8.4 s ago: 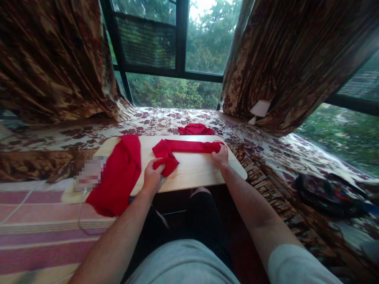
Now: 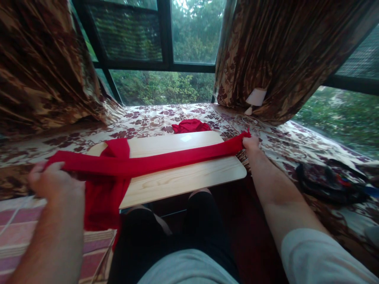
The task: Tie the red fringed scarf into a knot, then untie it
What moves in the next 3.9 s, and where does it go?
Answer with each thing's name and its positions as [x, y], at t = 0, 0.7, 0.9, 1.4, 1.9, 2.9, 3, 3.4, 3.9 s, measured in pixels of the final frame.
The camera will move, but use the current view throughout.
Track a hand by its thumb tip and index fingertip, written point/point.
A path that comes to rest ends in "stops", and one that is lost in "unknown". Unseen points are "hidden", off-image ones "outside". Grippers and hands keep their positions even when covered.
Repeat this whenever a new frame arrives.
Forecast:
left hand: [69, 169]/[44, 163] [77, 161]/[61, 159] [75, 163]/[59, 159] unknown
right hand: [242, 138]/[241, 137] [207, 148]/[210, 143] [199, 151]/[200, 147] [204, 148]/[202, 148] [206, 146]/[206, 148] [216, 146]/[218, 144] [218, 146]/[219, 145] [216, 149]/[215, 147] [206, 150]/[203, 149]

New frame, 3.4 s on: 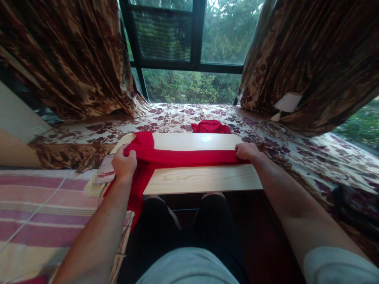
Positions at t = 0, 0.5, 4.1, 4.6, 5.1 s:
right hand: [237, 153]/[236, 151] [227, 154]/[224, 152] [242, 153]/[242, 154] [243, 155]/[244, 154] [220, 151]/[223, 149]

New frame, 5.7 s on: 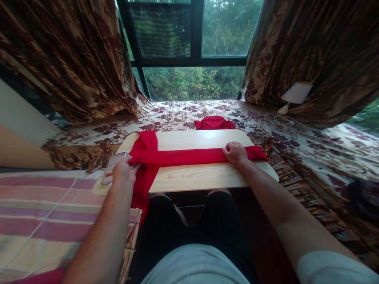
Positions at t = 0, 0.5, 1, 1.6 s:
left hand: [132, 158]/[131, 155] [130, 160]/[125, 158] [146, 151]/[143, 146] [165, 158]/[156, 149]

